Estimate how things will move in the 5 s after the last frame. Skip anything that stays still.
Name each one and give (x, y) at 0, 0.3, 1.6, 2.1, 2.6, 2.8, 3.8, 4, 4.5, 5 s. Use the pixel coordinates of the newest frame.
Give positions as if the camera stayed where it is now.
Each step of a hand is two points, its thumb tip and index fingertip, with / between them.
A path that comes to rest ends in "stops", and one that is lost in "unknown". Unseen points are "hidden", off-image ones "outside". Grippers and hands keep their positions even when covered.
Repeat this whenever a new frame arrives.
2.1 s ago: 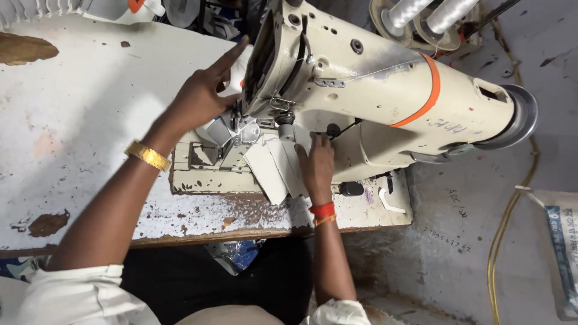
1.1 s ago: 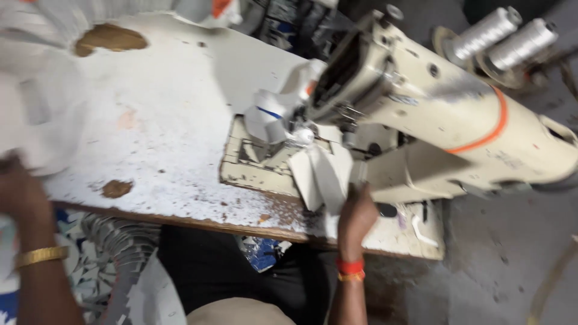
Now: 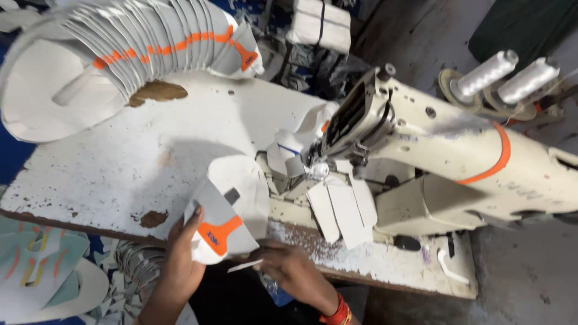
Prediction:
grey and white shoe upper with orange heel patch: (294, 144) (294, 144) (294, 144) (294, 144) (294, 144) (312, 122) hidden hidden hidden hidden
grey and white shoe upper with orange heel patch: (228, 209) (238, 209) (304, 191) (289, 176) (289, 167) (291, 174) (299, 180) (296, 186) (290, 166) (299, 140)
white heel stiffener piece: (245, 265) (305, 215) hidden hidden hidden hidden hidden hidden hidden hidden
left hand: (197, 212)/(206, 203) (225, 214)/(229, 194) (309, 177)/(304, 162) (300, 161)/(303, 145) (301, 147)/(310, 132) (304, 155)/(310, 137) (308, 210)/(286, 156) (300, 211)/(297, 172) (294, 184)/(290, 148) (303, 141)/(298, 111)
right hand: (266, 267)/(259, 260) (309, 224)/(308, 213) (312, 217)/(322, 186) (292, 199)/(310, 174) (325, 184)/(337, 166) (329, 162)/(340, 150) (307, 227)/(311, 222) (297, 236)/(302, 227) (291, 216)/(298, 205) (312, 183)/(315, 176)

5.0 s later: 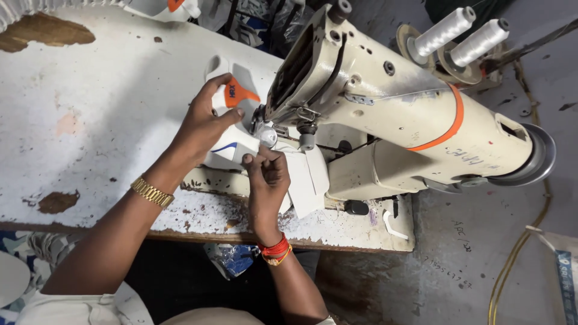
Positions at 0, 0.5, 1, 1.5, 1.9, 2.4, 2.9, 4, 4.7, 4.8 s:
grey and white shoe upper with orange heel patch: (232, 113) (247, 102) (251, 104) stops
grey and white shoe upper with orange heel patch: hidden hidden hidden (6, 125) (193, 134) (180, 193) (189, 196) (242, 170) (219, 148) (219, 145)
white heel stiffener piece: hidden (313, 161) (319, 169) (252, 200) (199, 191) (193, 252) (221, 177) hidden hidden hidden
left hand: (242, 113)/(233, 78) (260, 94)/(266, 36) unknown
right hand: (255, 158)/(257, 150) (292, 178)/(304, 166) (310, 188)/(314, 177) (264, 207)/(257, 206) (216, 187)/(199, 180) (214, 254)/(211, 250) (233, 197)/(236, 167) (262, 193)/(268, 157) (231, 168)/(249, 148) (246, 168)/(258, 153)

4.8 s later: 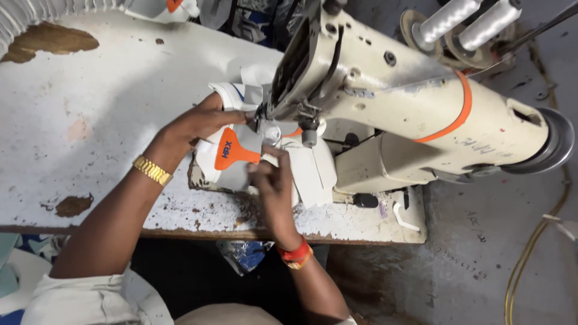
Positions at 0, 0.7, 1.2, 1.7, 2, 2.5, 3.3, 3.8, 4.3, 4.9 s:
grey and white shoe upper with orange heel patch: (256, 83) (290, 24) hidden hidden hidden hidden hidden hidden hidden hidden
grey and white shoe upper with orange heel patch: (230, 143) (241, 142) (247, 125) (245, 147) (234, 124) (233, 110) (256, 100) (256, 100) (256, 100) (309, 122)
grey and white shoe upper with orange heel patch: hidden hidden hidden hidden hidden hidden hidden hidden (29, 77) (78, 138)
white heel stiffener piece: hidden hidden hidden hidden hidden hidden (323, 148) (328, 164) (291, 190) (285, 187)
left hand: (245, 117)/(258, 104) (253, 115)/(259, 102) (250, 143)/(219, 101) (250, 167)/(240, 120) (242, 138)/(231, 96) (247, 95)/(237, 68) (255, 71)/(244, 30) unknown
right hand: (258, 166)/(269, 151) (298, 99)/(303, 87) (257, 179)/(261, 170) (246, 202)/(251, 196) (247, 171)/(252, 166) (260, 138)/(261, 141) (298, 174)/(314, 162) (324, 182)/(327, 175) (299, 197)/(294, 186) (304, 190)/(289, 177)

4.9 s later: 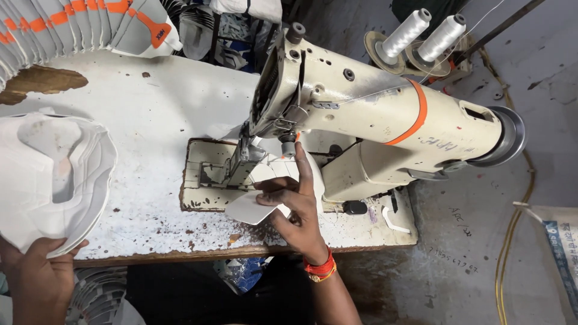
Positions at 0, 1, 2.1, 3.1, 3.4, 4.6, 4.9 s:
grey and white shoe upper with orange heel patch: (275, 144) (269, 157) (269, 157) (269, 157) (269, 157) (262, 131) (259, 76)
grey and white shoe upper with orange heel patch: (54, 181) hidden (179, 215) (216, 200) (229, 185) (221, 170) (221, 173)
white heel stiffener piece: (256, 209) (205, 220) (207, 199) hidden hidden hidden hidden
right hand: (277, 209)/(261, 199) (210, 230)/(198, 212) (221, 215)/(215, 194) (233, 227)/(233, 206) (249, 206)/(245, 189) (291, 143)/(276, 141) (299, 138)/(303, 123)

